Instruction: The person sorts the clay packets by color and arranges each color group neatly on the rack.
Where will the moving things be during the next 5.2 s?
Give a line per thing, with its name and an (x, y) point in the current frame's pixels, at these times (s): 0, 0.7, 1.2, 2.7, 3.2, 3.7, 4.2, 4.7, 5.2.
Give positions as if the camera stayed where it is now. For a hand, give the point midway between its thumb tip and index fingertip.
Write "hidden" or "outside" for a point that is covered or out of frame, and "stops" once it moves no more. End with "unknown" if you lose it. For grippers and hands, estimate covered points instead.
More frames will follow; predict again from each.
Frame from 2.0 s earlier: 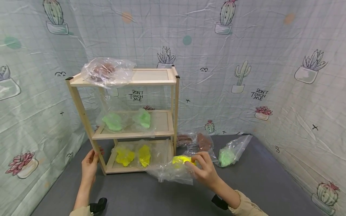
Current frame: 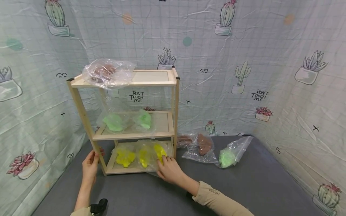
green clay packet: (229, 156) (229, 156) (229, 156) (230, 158) (229, 158) (229, 161) (229, 162) (222, 156) (205, 152)
left hand: (98, 150) (98, 151) (98, 150) (92, 142) (92, 145) stops
right hand: (156, 165) (155, 171) (158, 172) (224, 162) (222, 162) (224, 168) (225, 169) (219, 165) (203, 163)

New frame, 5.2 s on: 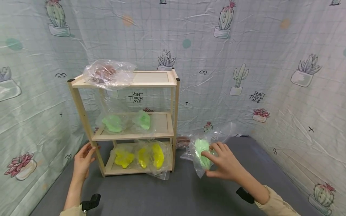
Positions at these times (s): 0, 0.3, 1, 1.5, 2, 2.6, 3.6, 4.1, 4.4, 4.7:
green clay packet: (205, 152) (191, 149) (151, 129) (152, 118) (154, 117) stops
right hand: (203, 163) (189, 161) (152, 143) (150, 124) (154, 121) (151, 129) (174, 145) (199, 142) (203, 142) (200, 146)

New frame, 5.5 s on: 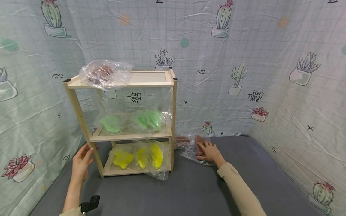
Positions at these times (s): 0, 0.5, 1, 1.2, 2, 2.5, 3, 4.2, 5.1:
brown clay packet: (201, 147) (201, 147) (203, 149) (204, 149) (205, 138) (204, 112) (202, 80) (147, 74) (125, 76)
right hand: (196, 151) (196, 151) (197, 156) (198, 156) (201, 145) (205, 120) (205, 91) (147, 76) (127, 83)

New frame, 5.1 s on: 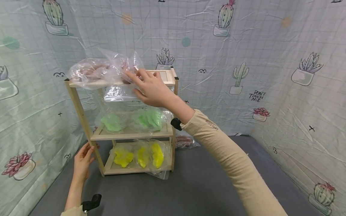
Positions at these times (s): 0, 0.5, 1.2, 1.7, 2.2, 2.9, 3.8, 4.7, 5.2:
brown clay packet: (126, 74) (128, 75) (135, 75) stops
brown clay packet: (184, 142) (184, 142) (184, 142) (184, 142) (184, 142) (182, 142) (184, 145) (184, 158) (184, 159)
right hand: (127, 81) (134, 81) (185, 98) (195, 124) (191, 136) (184, 142) (187, 146) (188, 161) (191, 158)

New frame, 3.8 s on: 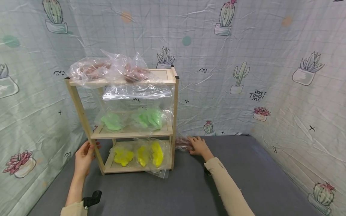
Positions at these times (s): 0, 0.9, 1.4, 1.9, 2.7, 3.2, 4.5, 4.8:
brown clay packet: (184, 144) (185, 158) (184, 158) (190, 153) (203, 120) (207, 93) (162, 62) (161, 65)
right hand: (188, 145) (188, 160) (191, 157) (196, 153) (209, 122) (215, 94) (160, 61) (156, 66)

